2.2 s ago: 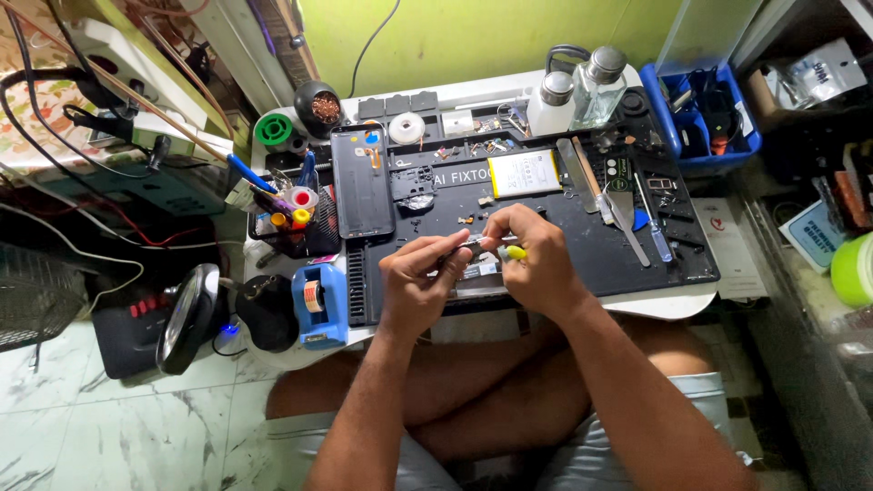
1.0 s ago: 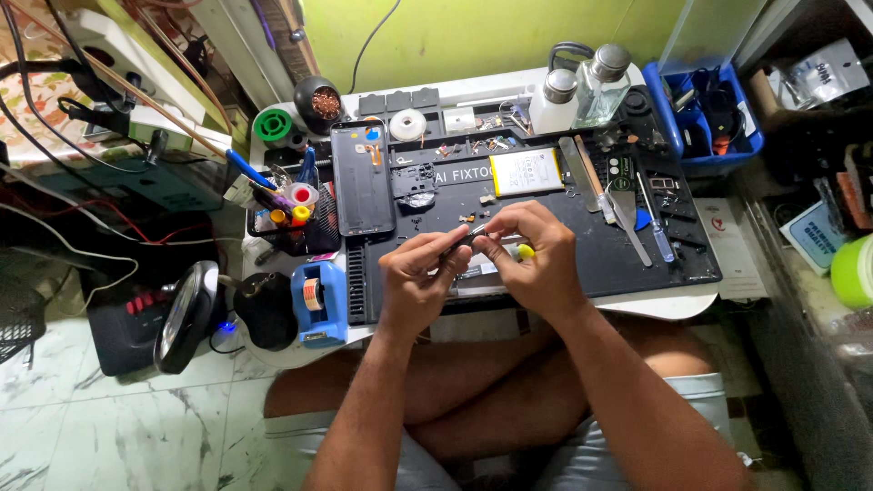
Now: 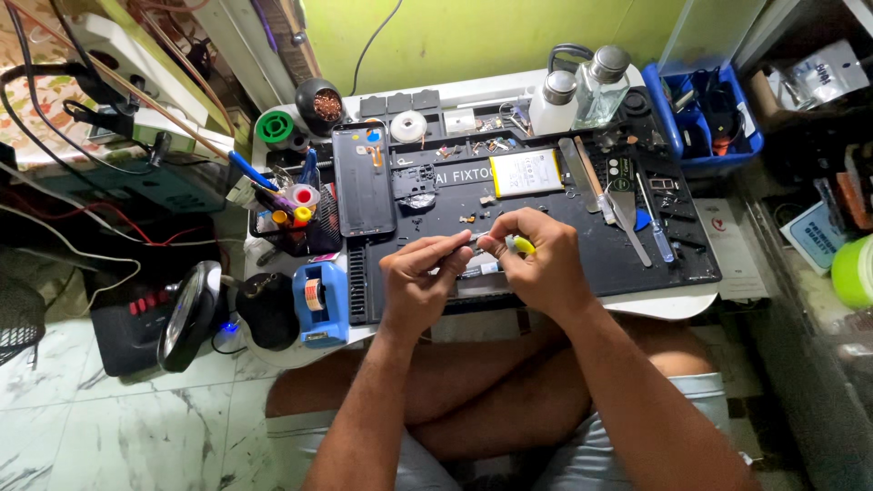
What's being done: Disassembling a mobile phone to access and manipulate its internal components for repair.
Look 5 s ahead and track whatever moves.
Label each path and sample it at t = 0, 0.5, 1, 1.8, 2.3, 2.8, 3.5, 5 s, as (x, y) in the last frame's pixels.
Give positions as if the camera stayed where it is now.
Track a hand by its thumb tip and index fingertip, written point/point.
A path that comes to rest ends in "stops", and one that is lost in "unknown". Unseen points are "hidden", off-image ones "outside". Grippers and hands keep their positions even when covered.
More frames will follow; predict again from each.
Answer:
yellow-handled craft knife: (520, 244) (518, 241) (525, 238) (521, 246) (513, 253) (497, 265) (488, 268) (518, 234)
right hand: (484, 237)/(493, 241) (488, 239)/(492, 241) (481, 234)/(488, 235) (482, 239)/(487, 236) (481, 245)/(478, 237) (478, 250)/(476, 251) (496, 259)/(487, 251) (486, 250)/(484, 234)

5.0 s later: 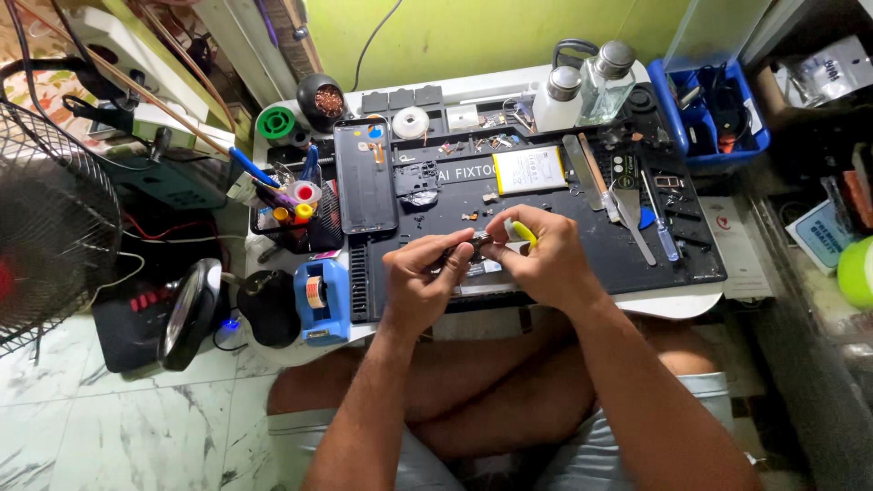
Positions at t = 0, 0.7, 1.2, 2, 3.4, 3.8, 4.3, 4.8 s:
yellow-handled craft knife: (520, 232) (532, 227) (534, 224) (557, 216) (606, 185) (545, 228) (552, 221) (537, 230)
small metal shield plate: hidden (471, 234) (478, 234) hidden (561, 210) stops
left hand: (468, 243)/(470, 227) (464, 247)/(464, 222) (470, 250)/(468, 224) (479, 248)/(479, 227) (466, 252)/(448, 217) (468, 250)/(459, 228) (483, 269)/(450, 208) (485, 265)/(458, 216)
right hand: (488, 248)/(486, 231) (481, 241)/(484, 223) (488, 232)/(496, 226) (492, 224)/(502, 223) (584, 201)/(586, 195) (501, 223)/(500, 207) (495, 237)/(495, 224) (494, 236)/(494, 229)

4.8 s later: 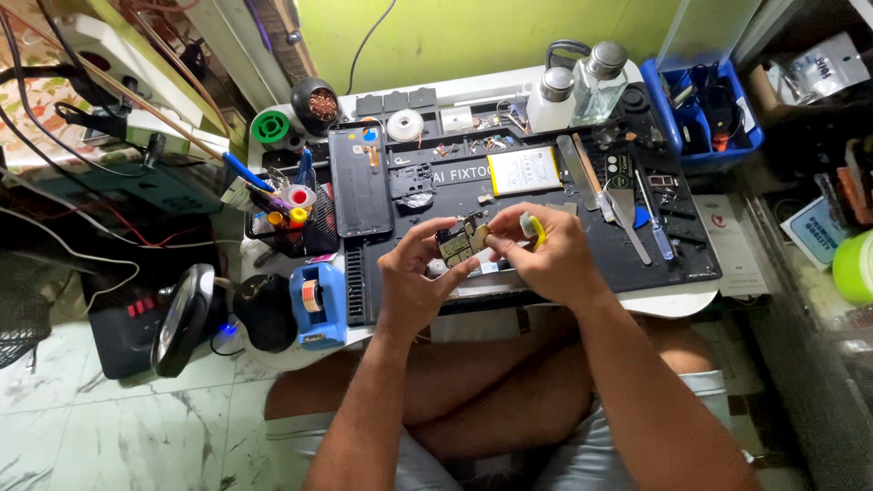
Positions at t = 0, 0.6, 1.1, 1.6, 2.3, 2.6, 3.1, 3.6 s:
yellow-handled craft knife: (532, 229) (527, 229) (518, 234) (512, 238) (511, 242) (505, 244) (506, 244) (513, 243)
left hand: (480, 266)/(452, 216) (478, 265)/(461, 220) (478, 265)/(459, 220) (474, 267)/(458, 227) (468, 252)/(456, 227) (471, 257)/(462, 232) (469, 251)/(461, 231) (464, 249)/(455, 224)
right hand: (489, 236)/(489, 229) (481, 231)/(487, 229) (482, 231)/(486, 236) (487, 231)/(489, 239) (476, 233)/(479, 235) (491, 244)/(481, 243) (502, 246)/(485, 246) (473, 245)/(478, 235)

